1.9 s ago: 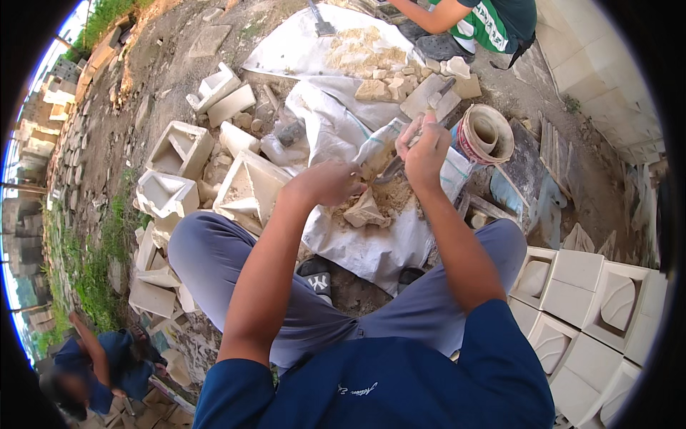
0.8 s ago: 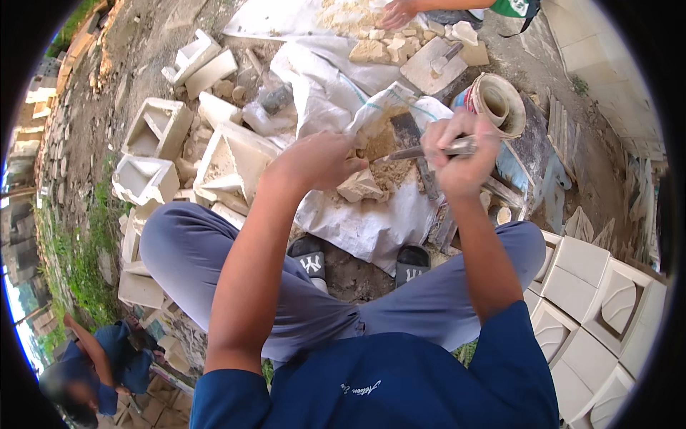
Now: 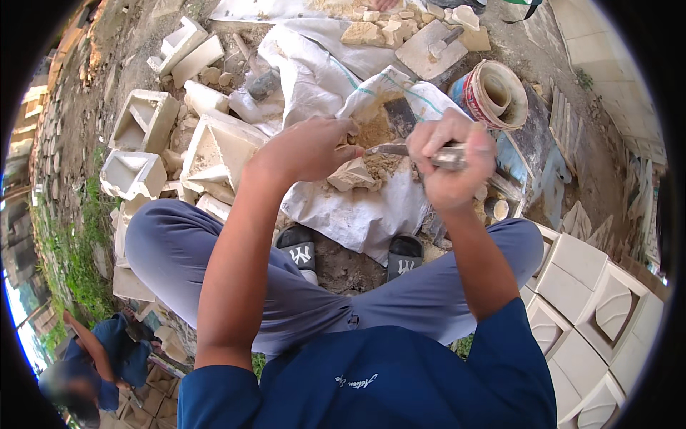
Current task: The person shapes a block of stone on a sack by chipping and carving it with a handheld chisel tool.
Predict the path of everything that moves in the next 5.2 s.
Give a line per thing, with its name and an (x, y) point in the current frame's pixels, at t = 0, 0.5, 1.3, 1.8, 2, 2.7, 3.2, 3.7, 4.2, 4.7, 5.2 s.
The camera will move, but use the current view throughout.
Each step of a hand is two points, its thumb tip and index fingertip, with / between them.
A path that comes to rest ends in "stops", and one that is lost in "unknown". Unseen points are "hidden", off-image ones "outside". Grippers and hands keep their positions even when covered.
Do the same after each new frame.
metal chisel tool: (416, 152) (393, 146) (402, 138) (401, 143) (399, 140) (397, 139) (414, 127) (390, 133) (403, 129) (393, 135) (390, 138)
right hand: (474, 125)/(433, 156) (434, 117)/(410, 145) (443, 106)/(421, 135) (439, 111)/(416, 143) (438, 106)/(414, 138) (437, 105)/(415, 137) (450, 97)/(430, 122) (424, 91)/(409, 121) (446, 91)/(423, 122) (422, 102)/(409, 129) (433, 92)/(416, 126)

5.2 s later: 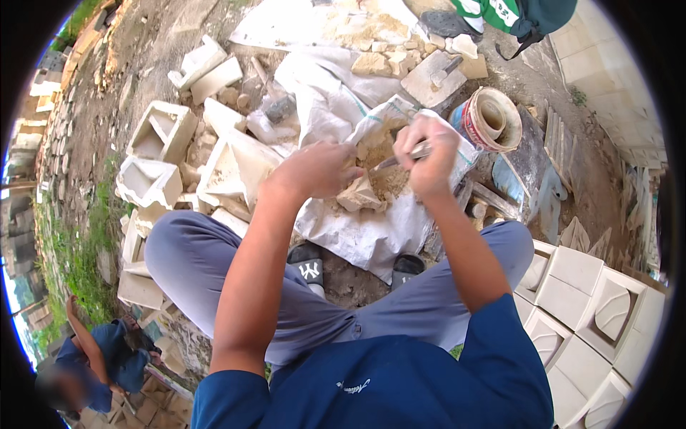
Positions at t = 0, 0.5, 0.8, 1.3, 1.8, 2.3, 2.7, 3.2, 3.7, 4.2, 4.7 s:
metal chisel tool: (400, 159) (425, 165) (430, 168) (426, 175) (427, 174) (417, 166) (397, 157) (400, 150) (393, 152) (389, 147) (393, 153)
left hand: (361, 171)/(353, 153) (366, 170)/(356, 152) (367, 174)/(358, 155) (363, 170)/(354, 151) (363, 176)/(353, 156) (382, 186)/(377, 160) (425, 153)/(415, 163) (423, 140)/(416, 154) (418, 141)/(414, 156) (409, 136)/(408, 146) (410, 143)/(409, 153)
right hand: (436, 119)/(421, 148) (459, 130)/(439, 158) (483, 140)/(452, 168) (465, 143)/(443, 167) (467, 144)/(445, 169) (431, 122)/(417, 145) (501, 130)/(470, 132) (517, 135)/(489, 139) (495, 119)/(481, 124) (492, 115)/(477, 125) (485, 114)/(470, 121)

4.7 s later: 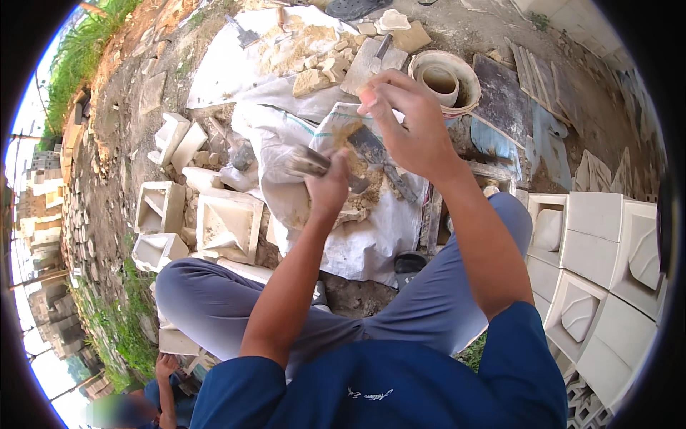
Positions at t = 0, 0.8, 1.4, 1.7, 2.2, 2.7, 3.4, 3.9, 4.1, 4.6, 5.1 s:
metal chisel tool: (326, 169) (336, 169) (344, 181) (343, 195) (339, 182) (311, 185) (297, 181) (348, 177) (337, 159) (325, 186) (325, 174)
left hand: (340, 153)/(343, 162) (358, 158)/(356, 175) (369, 173)/(363, 179) (368, 176)/(369, 184) (355, 168)/(358, 176) (328, 165)/(331, 181) (312, 163)/(319, 175) (358, 162)/(358, 166) (362, 149)/(359, 156) (349, 160)/(352, 167) (344, 160)/(346, 176)
right hand: (360, 97)/(362, 109) (384, 83)/(380, 97) (400, 78)/(391, 93) (397, 78)/(392, 93) (405, 85)/(402, 101) (379, 219)/(375, 206) (376, 195)/(369, 185) (384, 117)/(377, 94) (426, 91)/(420, 65) (414, 87)/(407, 62) (419, 90)/(410, 65)

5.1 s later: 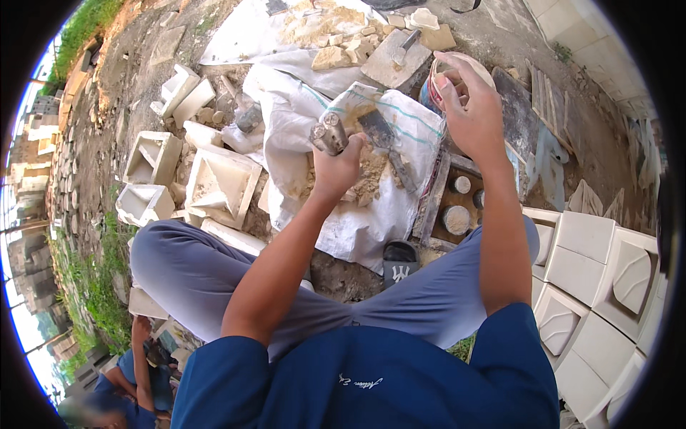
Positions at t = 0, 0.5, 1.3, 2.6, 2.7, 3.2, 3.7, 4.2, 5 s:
metal chisel tool: (333, 145) (328, 152) (328, 141) (340, 150) (337, 153) (344, 157) (348, 175) (356, 181) (392, 187)
left hand: (355, 134)/(355, 150) (341, 137)/(344, 148) (352, 128)/(352, 142) (361, 163)/(357, 148) (346, 170)/(338, 157) (295, 166)/(288, 155) (313, 184)/(307, 173) (312, 183)/(305, 174) (324, 188)/(317, 176)
right hand: (444, 78)/(440, 55) (434, 76)/(431, 55) (429, 83)/(426, 62) (317, 141)/(330, 150) (313, 124)/(329, 142) (329, 106)/(345, 144) (370, 120)/(378, 162) (383, 125)/(389, 168) (396, 138)/(411, 168)

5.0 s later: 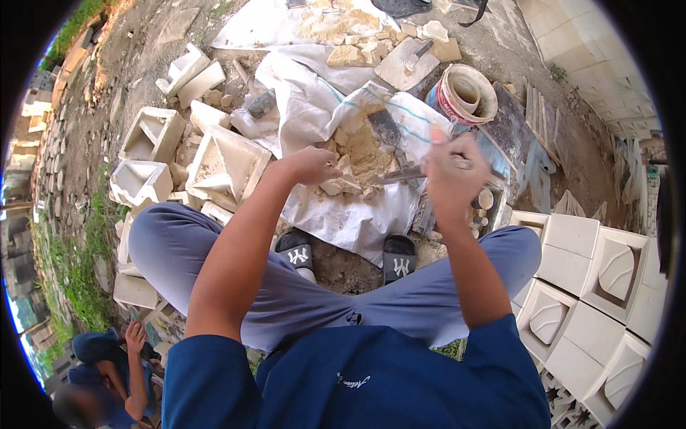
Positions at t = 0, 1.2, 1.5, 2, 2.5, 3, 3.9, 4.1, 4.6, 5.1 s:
metal chisel tool: (420, 172) (391, 135) (381, 127) (376, 135) (388, 130) (383, 139) (397, 137) (376, 142) (361, 144) (353, 137)
right hand: (428, 129)/(438, 156) (387, 106)/(405, 126) (372, 94)/(389, 115) (373, 101)/(390, 120) (381, 94)/(397, 116) (381, 97)/(398, 119) (372, 109)/(407, 91) (353, 109)/(384, 87) (333, 120)/(362, 94) (318, 111)/(346, 83)

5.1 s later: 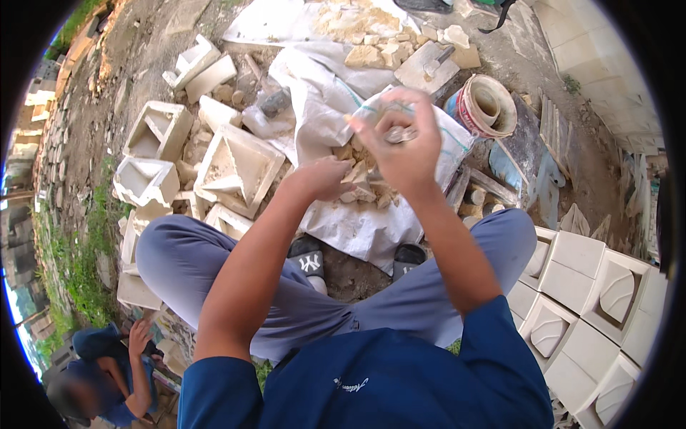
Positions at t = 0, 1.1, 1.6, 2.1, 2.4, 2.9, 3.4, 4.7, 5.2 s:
metal chisel tool: (386, 157) (409, 150) (431, 177) (449, 183) (437, 194) (453, 197) (442, 192) (453, 187) (450, 175)
right hand: (350, 124)/(383, 97) (386, 102)/(418, 93) (423, 134)/(445, 134) (446, 140)/(467, 143) (429, 162)/(453, 160) (443, 159)/(467, 156) (445, 155)/(471, 151) (458, 143)/(480, 135) (460, 129)/(478, 123)

